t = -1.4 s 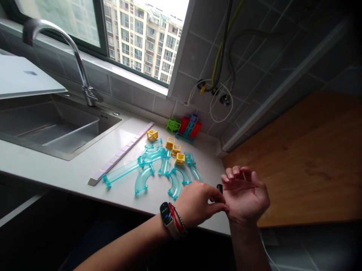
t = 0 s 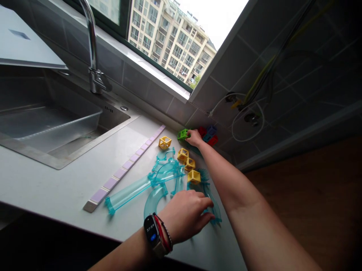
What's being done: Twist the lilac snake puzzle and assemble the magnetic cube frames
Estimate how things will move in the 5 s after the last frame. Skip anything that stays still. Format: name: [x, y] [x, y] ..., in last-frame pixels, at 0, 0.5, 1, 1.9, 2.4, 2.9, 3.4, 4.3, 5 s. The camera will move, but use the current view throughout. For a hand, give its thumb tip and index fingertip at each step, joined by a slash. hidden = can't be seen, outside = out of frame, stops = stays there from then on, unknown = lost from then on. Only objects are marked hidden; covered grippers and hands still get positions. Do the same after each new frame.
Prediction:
green cube frame: [186, 135] [198, 137] [221, 187] [217, 183] stops
green cube frame: [181, 135] [190, 139] [206, 192] [201, 188] [207, 178] [208, 171] [208, 167] stops
green cube frame: hidden hidden [193, 135] [193, 135] [193, 135] [193, 135] [190, 133] [191, 128] [227, 193]
green cube frame: hidden hidden [189, 139] [189, 139] [189, 139] [189, 139] [186, 137] [183, 132] [206, 198]
left hand: [215, 218]/[213, 213] [209, 197]/[208, 196] [215, 203]/[212, 185] [203, 196]/[207, 180] [203, 198]/[207, 174] [205, 209]/[210, 202] [206, 199]/[207, 193] [202, 184]/[203, 181] [211, 202]/[215, 186]
right hand: [185, 135]/[186, 133] [197, 137]/[201, 141] [226, 199]/[240, 203] [218, 183]/[218, 176] [214, 188]/[210, 175] unknown

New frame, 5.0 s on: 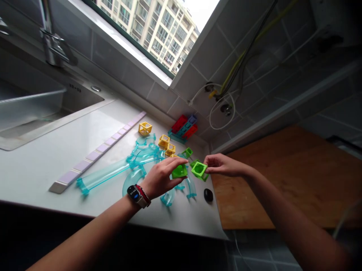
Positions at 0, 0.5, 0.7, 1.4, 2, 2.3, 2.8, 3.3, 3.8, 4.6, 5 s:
green cube frame: [199, 170] [198, 178] stops
green cube frame: [179, 171] [174, 167] [177, 169] [193, 148] stops
blue cube frame: [192, 120] [192, 120] [192, 120] [192, 120] [192, 120] [193, 119] [192, 121] [193, 123] [195, 123] [232, 135] [244, 189]
red cube frame: [175, 127] [175, 127] [175, 127] [175, 127] [175, 127] [175, 127] [173, 127] [173, 128] [174, 129] [171, 132] [194, 184]
pair of red cube frames: [181, 120] [181, 120] [181, 120] [181, 120] [181, 120] [181, 120] [176, 119] [177, 121] [177, 122] [184, 123] [223, 181]
teal cube frame: [187, 125] [187, 125] [187, 125] [187, 125] [187, 125] [187, 125] [186, 126] [186, 127] [187, 128] [208, 142] [229, 198]
teal and orange cube frame block: [186, 132] [186, 132] [186, 132] [186, 132] [186, 132] [186, 132] [184, 133] [185, 134] [186, 134] [195, 150] [213, 208]
left hand: [185, 177]/[189, 163] [179, 173]/[184, 158] [181, 176]/[187, 155] [184, 177]/[188, 170] [183, 180]/[181, 181] [182, 180]/[181, 182] [183, 180]/[181, 182] [182, 182]/[178, 185] [182, 183]/[179, 186] [192, 192]/[191, 183] [207, 204]/[201, 178]
right hand: [204, 172]/[206, 171] [200, 180]/[202, 179] [194, 176]/[194, 170] [194, 150]/[195, 143] [193, 137]/[196, 134] [191, 121]/[195, 115] [188, 129]/[194, 116] [189, 131]/[194, 119] [191, 130]/[195, 122] [217, 145]/[228, 132] [232, 199]/[237, 185]

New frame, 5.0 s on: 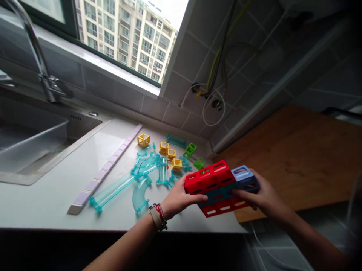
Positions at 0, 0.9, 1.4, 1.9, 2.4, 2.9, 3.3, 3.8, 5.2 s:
blue cube frame: [244, 178] hidden hidden outside [224, 248] [205, 197] [212, 202] stops
red cube frame: [193, 184] hidden hidden outside [126, 236] [115, 153] [166, 147] [174, 161] [169, 169]
pair of red cube frames: [217, 175] hidden hidden outside [167, 215] [147, 135] [187, 153] [195, 166] [196, 172]
teal cube frame: [228, 190] hidden hidden outside [181, 249] [164, 158] [195, 169] [200, 178] [197, 186]
teal and orange cube frame block: [217, 202] hidden hidden outside outside [152, 188] [180, 176] [185, 184] [181, 190]

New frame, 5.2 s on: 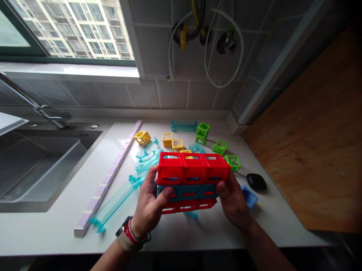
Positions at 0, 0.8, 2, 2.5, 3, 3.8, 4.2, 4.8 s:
red cube frame: [171, 168] [205, 141] [167, 185] [167, 180] [173, 199] stops
pair of red cube frames: [206, 168] [234, 154] [200, 175] [204, 172] [215, 164] [175, 181] [136, 184] [135, 189]
teal cube frame: [208, 191] [228, 173] [213, 195] [216, 192] [212, 187] [195, 197] [157, 186] [146, 183]
teal and orange cube frame block: [184, 200] [166, 174] [171, 163] [166, 161] [153, 159] [132, 168] [116, 163] [124, 164]
left hand: [169, 186]/[167, 166] [150, 164]/[149, 157] [170, 185]/[157, 155] [163, 177]/[148, 153] [159, 166]/[135, 153] [133, 174]/[117, 157] [118, 176]/[105, 157] [129, 174]/[127, 153]
right hand: [218, 183]/[211, 170] [244, 165]/[236, 159] [214, 184]/[205, 167] [219, 177]/[210, 170] [216, 181]/[225, 168] [183, 183]/[185, 162] [137, 172]/[144, 164] [123, 171]/[143, 169]

